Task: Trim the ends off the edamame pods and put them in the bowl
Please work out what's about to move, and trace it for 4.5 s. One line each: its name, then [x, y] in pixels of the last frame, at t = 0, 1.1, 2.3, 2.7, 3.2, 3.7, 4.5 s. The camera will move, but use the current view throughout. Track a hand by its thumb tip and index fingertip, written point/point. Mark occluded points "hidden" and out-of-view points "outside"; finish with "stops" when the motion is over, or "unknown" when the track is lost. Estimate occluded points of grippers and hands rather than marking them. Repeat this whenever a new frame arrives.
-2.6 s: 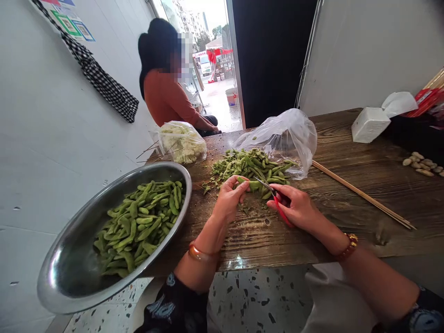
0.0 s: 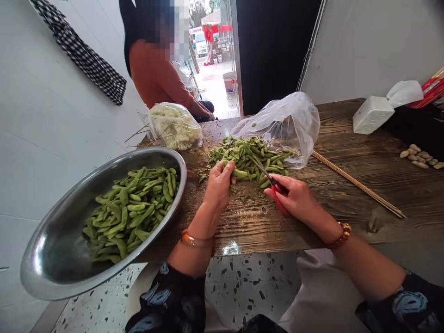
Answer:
small bunch of green edamame pods: [237, 173] [242, 179] [249, 184] [244, 182] [246, 179] [252, 186] [254, 188]
left hand: [238, 160]/[236, 169] [253, 175]/[250, 174] [261, 186]/[261, 185] [252, 172]/[246, 170] [249, 170]/[242, 168] [261, 177]/[253, 177] [264, 178]/[255, 179]
right hand: [266, 190]/[266, 176] [264, 194]/[263, 177] [265, 197]/[263, 190] [269, 189]/[268, 177] [266, 191]/[266, 176] [263, 191]/[263, 173] [266, 191]/[267, 175]

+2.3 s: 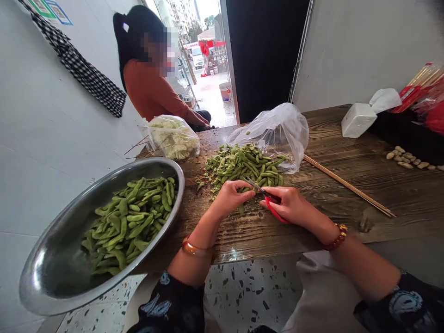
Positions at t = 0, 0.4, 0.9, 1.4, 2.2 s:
red-handled scissors: [268, 200] [272, 191] stops
left hand: [256, 194]/[257, 192] [247, 180]/[242, 178] [245, 179]/[238, 177] [255, 185]/[249, 185] [258, 185]/[251, 186]
right hand: [261, 204]/[259, 196] [264, 195]/[264, 184] [262, 198]/[261, 183] [258, 198]/[258, 181] [262, 198]/[262, 183]

